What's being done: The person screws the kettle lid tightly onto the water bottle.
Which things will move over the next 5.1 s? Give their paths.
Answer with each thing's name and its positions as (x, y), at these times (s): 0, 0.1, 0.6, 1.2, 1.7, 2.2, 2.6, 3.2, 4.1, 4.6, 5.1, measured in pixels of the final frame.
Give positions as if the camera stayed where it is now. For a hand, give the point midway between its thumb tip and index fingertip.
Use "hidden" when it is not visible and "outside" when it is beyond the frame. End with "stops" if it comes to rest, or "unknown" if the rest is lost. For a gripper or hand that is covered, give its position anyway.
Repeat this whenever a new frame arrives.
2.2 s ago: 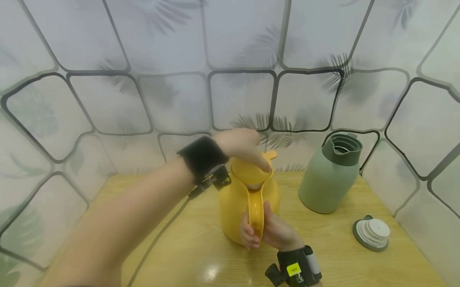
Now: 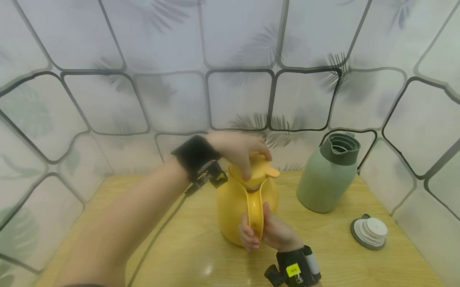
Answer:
left hand: (257, 170) (257, 170) (269, 162) (268, 173) (263, 175) (263, 173) (262, 173) (266, 170) (259, 169) stops

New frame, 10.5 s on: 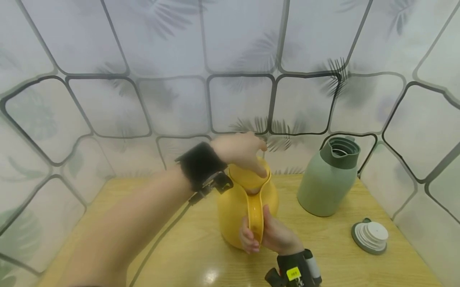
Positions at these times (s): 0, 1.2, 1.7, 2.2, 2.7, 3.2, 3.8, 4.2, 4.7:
left hand: (266, 164) (262, 171) (260, 175) (258, 177) (257, 177) (266, 160) (260, 171) stops

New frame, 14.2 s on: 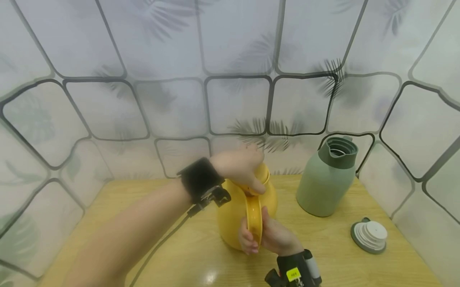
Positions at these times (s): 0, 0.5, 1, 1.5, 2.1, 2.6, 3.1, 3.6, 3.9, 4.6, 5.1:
left hand: (260, 182) (259, 182) (259, 182) (260, 183) (259, 181) (260, 182) (250, 184) (246, 221) (256, 227) (253, 228) (242, 227)
right hand: (259, 222) (257, 222) (257, 223) (257, 223) (257, 222) (255, 222) (255, 213) (283, 198) (278, 204) (270, 208) (265, 209)

